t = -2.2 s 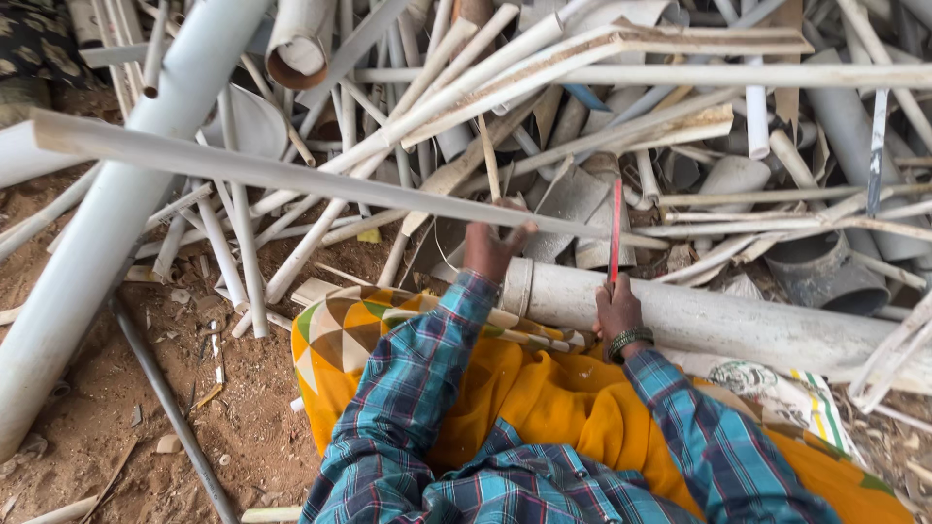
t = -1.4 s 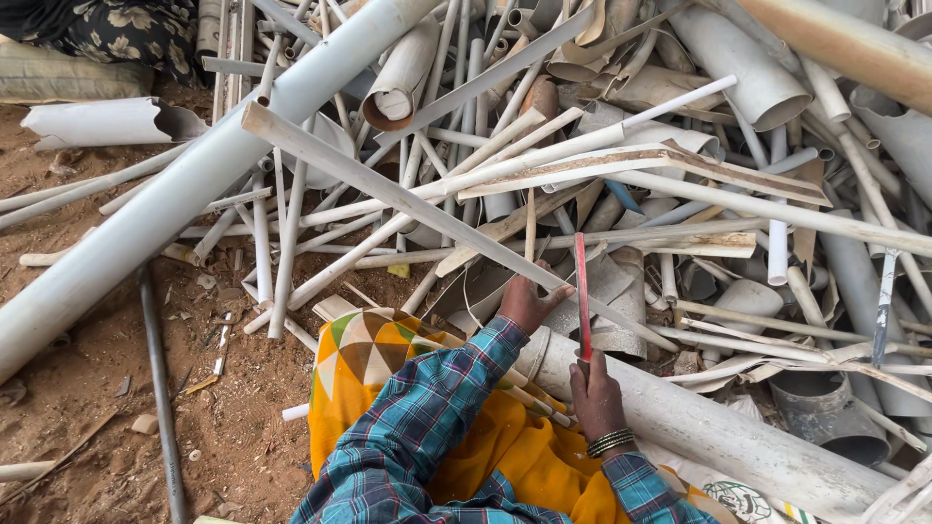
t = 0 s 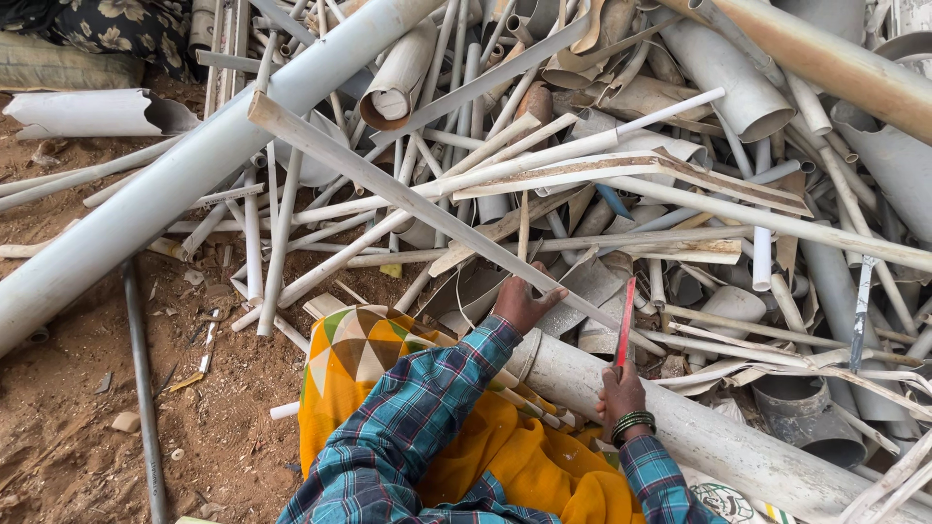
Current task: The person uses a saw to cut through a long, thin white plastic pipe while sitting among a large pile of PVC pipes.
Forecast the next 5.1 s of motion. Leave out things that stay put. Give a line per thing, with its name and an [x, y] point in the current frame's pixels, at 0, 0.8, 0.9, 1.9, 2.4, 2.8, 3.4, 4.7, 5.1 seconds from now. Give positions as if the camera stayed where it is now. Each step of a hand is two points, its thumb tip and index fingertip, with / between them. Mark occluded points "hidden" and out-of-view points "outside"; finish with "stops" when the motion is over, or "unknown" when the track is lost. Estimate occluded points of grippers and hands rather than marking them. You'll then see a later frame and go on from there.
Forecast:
long thin white plastic pipe: [444, 221] [445, 230] [442, 229] [437, 234] [432, 249] [423, 245] [421, 244] [413, 244] [408, 249]
red hacksaw blade: [625, 326] [585, 290] [591, 295] [587, 286] [589, 286] [627, 314] [626, 314] [588, 288] [628, 317]
left hand: [566, 294]/[549, 286] [568, 311]/[561, 293] [566, 307]/[559, 290] [572, 320]/[570, 302] [571, 327]/[571, 310] [566, 321]/[566, 304] stops
right hand: [603, 366]/[605, 370] [574, 359]/[576, 359] [581, 358]/[583, 357] [583, 354]/[579, 358] [583, 354]/[580, 354] [612, 352]/[611, 362] [612, 352]/[608, 357] [578, 353]/[581, 355] [604, 357]/[607, 367]

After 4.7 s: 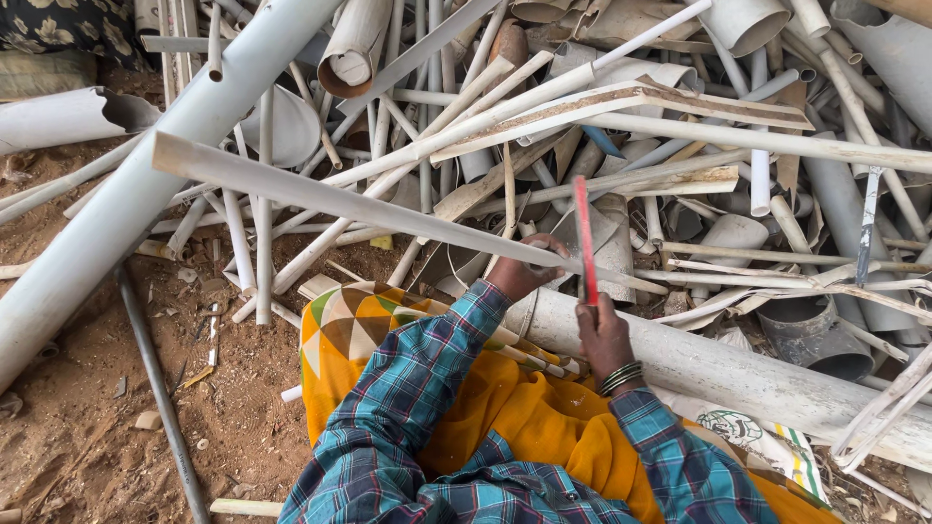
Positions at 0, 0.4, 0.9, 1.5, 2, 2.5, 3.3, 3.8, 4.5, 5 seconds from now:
long thin white plastic pipe: [399, 218] [395, 224] [380, 212] [380, 193] [382, 204] [390, 218] [393, 235] [382, 234] [395, 213] [401, 222]
red hacksaw blade: [585, 242] [630, 266] [609, 258] [607, 263] [572, 254] [563, 243] [615, 262] [595, 251] [612, 262] [605, 269]
left hand: [565, 276]/[564, 259] [564, 276]/[563, 260] [552, 264]/[552, 249] [549, 259]/[543, 244] [548, 259]/[542, 243] [551, 269]/[547, 251] [545, 279]/[547, 266] [545, 275]/[547, 259] [546, 256]/[535, 253] [544, 262]/[527, 253]
right hand: [580, 309]/[584, 310] [608, 309]/[612, 318] [589, 308]/[591, 309] [587, 315]/[589, 314] [560, 317]/[564, 314] [557, 315]/[560, 309] [600, 310]/[601, 316] [579, 309]/[581, 310] [593, 311]/[596, 317] [590, 318]/[592, 321]

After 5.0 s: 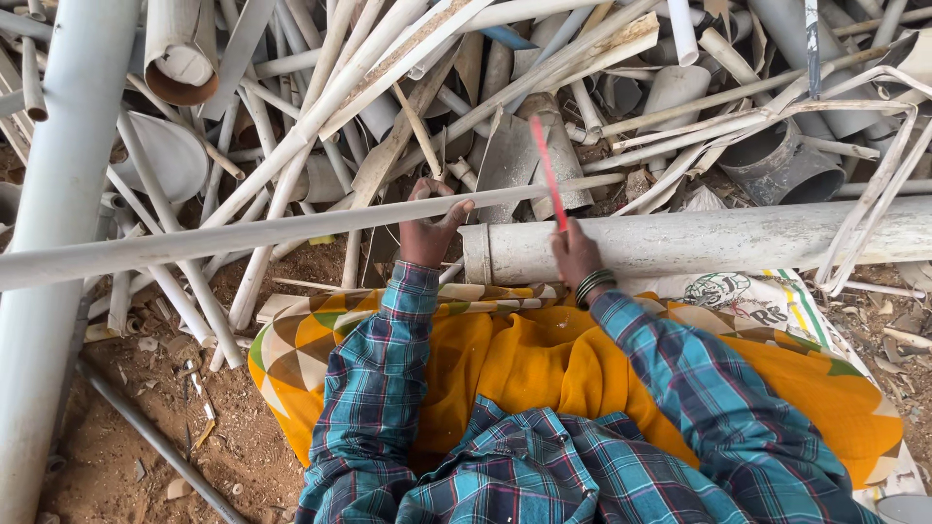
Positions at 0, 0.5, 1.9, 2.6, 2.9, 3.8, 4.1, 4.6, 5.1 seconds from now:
long thin white plastic pipe: [309, 226] [309, 242] [283, 226] [311, 248] [307, 237] [314, 283] [310, 308] [350, 311] [349, 310]
red hacksaw blade: [549, 175] [518, 175] [532, 173] [454, 211] [535, 187] [487, 211] [504, 171] [468, 211] [448, 232]
left hand: [475, 202]/[455, 199] [480, 218]/[463, 202] [476, 204]/[462, 196] [406, 208]/[425, 213] [392, 195]/[412, 202] [422, 225]/[439, 237] [335, 284]/[373, 282] [380, 281]/[407, 285] [398, 271]/[418, 280]
right hand: [552, 231]/[556, 233] [537, 241]/[540, 240] [538, 236]/[542, 241] [509, 278]/[519, 273] [539, 240]/[549, 243] [515, 281]/[523, 279] [532, 266]/[541, 259] [510, 291]/[521, 288] [509, 303]/[515, 295]

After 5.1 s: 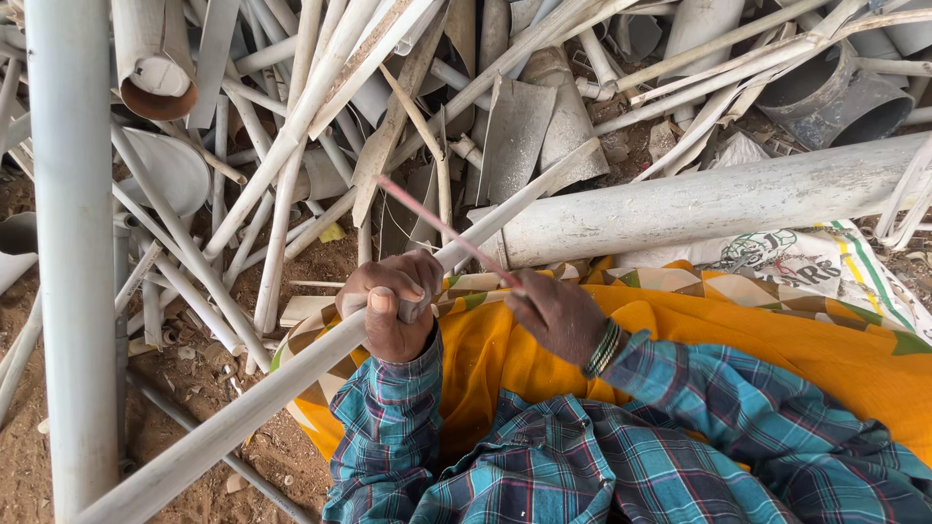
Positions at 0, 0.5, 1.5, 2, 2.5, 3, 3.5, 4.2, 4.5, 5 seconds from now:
long thin white plastic pipe: [335, 345] [336, 346] [306, 347] [302, 323] [304, 338] [307, 341] [307, 343] [294, 319] [297, 319] [300, 327]
red hacksaw blade: [447, 231] [463, 210] [528, 160] [535, 152] [547, 146] [532, 153] [514, 167] [552, 151] [462, 205] [481, 191]
left hand: [380, 299]/[407, 301] [386, 300]/[412, 301] [408, 264]/[430, 262] [399, 245]/[425, 249] [407, 245]/[434, 249] [410, 249]/[439, 254] [405, 251]/[434, 255] [380, 231]/[404, 233] [381, 232]/[408, 234] [403, 241]/[425, 245]
right hand: [518, 300]/[524, 289] [525, 283]/[533, 273] [553, 233]/[558, 240] [545, 220]/[558, 219] [560, 207]/[575, 200] [558, 223]/[568, 225] [547, 239]/[555, 237] [563, 212]/[575, 206] [518, 277]/[527, 269] [526, 274]/[532, 272]

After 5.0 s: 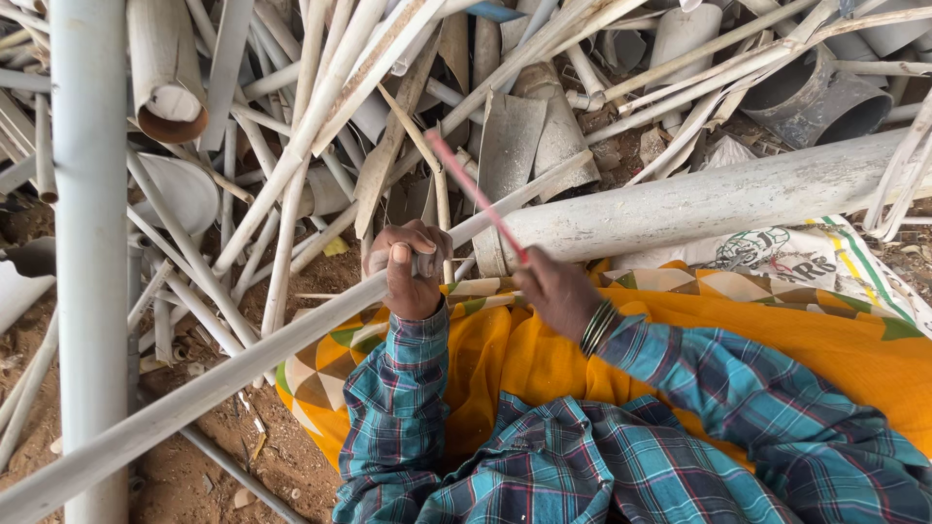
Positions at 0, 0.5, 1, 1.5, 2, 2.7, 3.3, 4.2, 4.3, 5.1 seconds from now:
long thin white plastic pipe: [301, 332] [301, 339] [297, 320] [299, 331] [303, 337] [302, 324] [294, 315] [281, 332] [283, 340] [287, 314]
red hacksaw blade: [478, 196] [539, 163] [566, 157] [548, 165] [510, 172] [542, 158] [537, 164] [469, 191] [465, 204] [543, 166]
left hand: [399, 246]/[422, 250] [397, 240]/[409, 240] [394, 229]/[417, 231] [399, 256]/[426, 258] [406, 258]/[431, 260] [398, 252]/[424, 254] [387, 237]/[411, 239] [395, 252]/[420, 250] [394, 257]/[420, 254] [386, 245]/[414, 248]
right hand: [524, 277]/[530, 275] [550, 226]/[557, 226] [566, 215]/[577, 212] [559, 221]/[569, 216] [543, 244]/[550, 241] [557, 218]/[567, 211] [553, 227]/[561, 222] [514, 272]/[518, 265] [512, 273]/[523, 261] [558, 224]/[570, 216]

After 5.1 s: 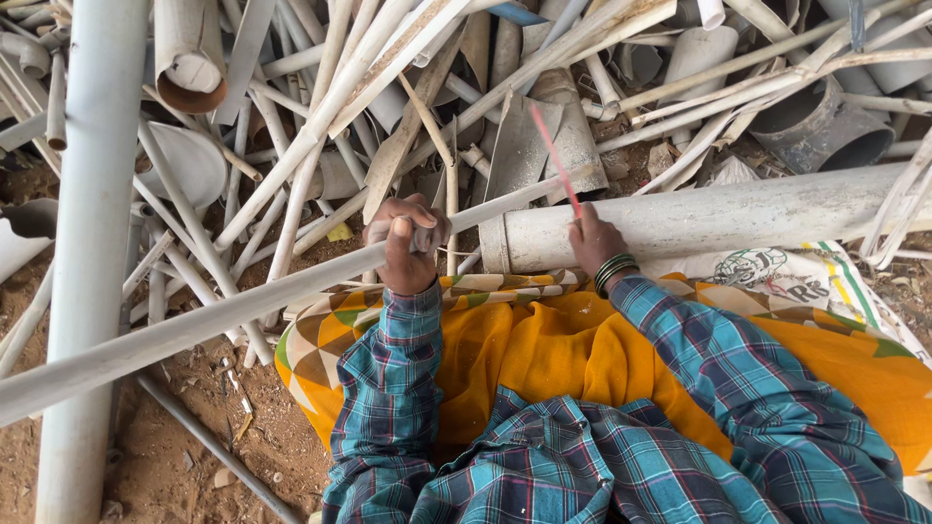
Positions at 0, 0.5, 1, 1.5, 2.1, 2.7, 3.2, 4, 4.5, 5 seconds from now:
long thin white plastic pipe: [299, 284] [287, 300] [292, 316] [300, 324] [302, 316] [307, 322] [315, 336] [299, 339] [275, 359] [288, 352]
red hacksaw blade: [555, 160] [533, 161] [493, 182] [471, 201] [488, 188] [490, 184] [487, 176] [523, 163] [506, 174] [493, 189]
left hand: [402, 222]/[428, 227] [416, 222]/[443, 229] [417, 237]/[443, 238] [430, 254]/[452, 250] [436, 224]/[451, 227] [460, 225]/[477, 226] [482, 229]/[497, 231] stops
right hand: [566, 218]/[578, 211] [557, 231]/[563, 227] [536, 256]/[545, 248] [524, 274]/[532, 264] [533, 264]/[542, 256] [532, 255]/[542, 248] [531, 253]/[539, 246] [552, 227]/[556, 228] [541, 242]/[546, 236] [538, 260]/[546, 253]

